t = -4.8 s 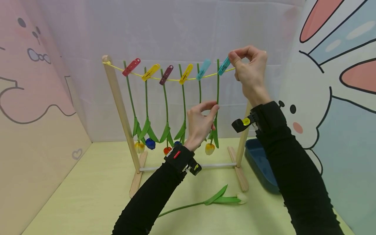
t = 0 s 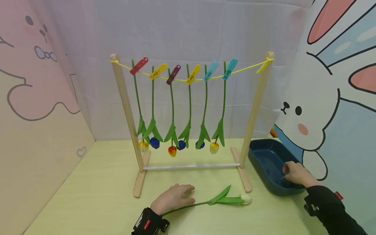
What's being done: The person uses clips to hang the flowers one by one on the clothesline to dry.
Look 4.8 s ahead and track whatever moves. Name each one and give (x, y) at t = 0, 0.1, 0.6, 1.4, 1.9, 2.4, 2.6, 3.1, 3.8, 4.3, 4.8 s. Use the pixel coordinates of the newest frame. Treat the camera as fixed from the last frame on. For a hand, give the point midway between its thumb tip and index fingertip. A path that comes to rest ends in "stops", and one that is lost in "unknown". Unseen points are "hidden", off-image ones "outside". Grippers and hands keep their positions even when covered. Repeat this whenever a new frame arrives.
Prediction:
light blue clothespin: (284, 176) (284, 174) (286, 162) (283, 152) (273, 152) (274, 153) (275, 154) (270, 154) (268, 151) stops
left hand: (194, 196) (194, 196) (194, 196) (195, 196) (193, 205) (193, 205) (193, 205) (193, 205) (189, 208) (188, 204) (187, 197)
right hand: (286, 175) (285, 174) (279, 162) (280, 142) (269, 142) (275, 145) (277, 146) (271, 148) stops

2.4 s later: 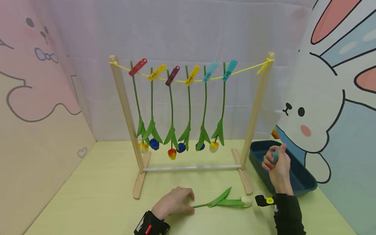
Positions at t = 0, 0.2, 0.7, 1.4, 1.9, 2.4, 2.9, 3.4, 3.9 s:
white tulip: (209, 205) (209, 205) (209, 205) (209, 204) (208, 204) (208, 200) (208, 193) (201, 182) (201, 178)
light blue clothespin: (276, 155) (276, 156) (271, 157) (269, 153) (268, 153) (268, 153) (272, 153) stops
left hand: (193, 207) (192, 207) (193, 207) (189, 210) (188, 207) (187, 199) (187, 192) (180, 181) (183, 178)

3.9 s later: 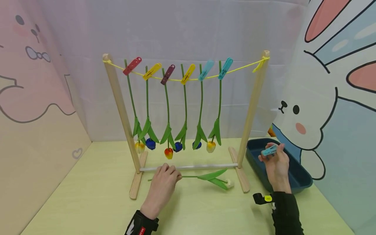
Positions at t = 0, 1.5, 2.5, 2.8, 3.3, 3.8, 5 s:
white tulip: (198, 177) (194, 165) (190, 173) (200, 166) (212, 157) (222, 141) (239, 116)
light blue clothespin: (269, 151) (268, 151) (269, 147) (271, 144) (275, 127) (274, 99) (261, 61)
left hand: (180, 178) (176, 165) (178, 160) (190, 156) (207, 146) (219, 131) (240, 104)
right hand: (273, 145) (272, 145) (273, 142) (275, 139) (279, 122) (278, 93) (267, 53)

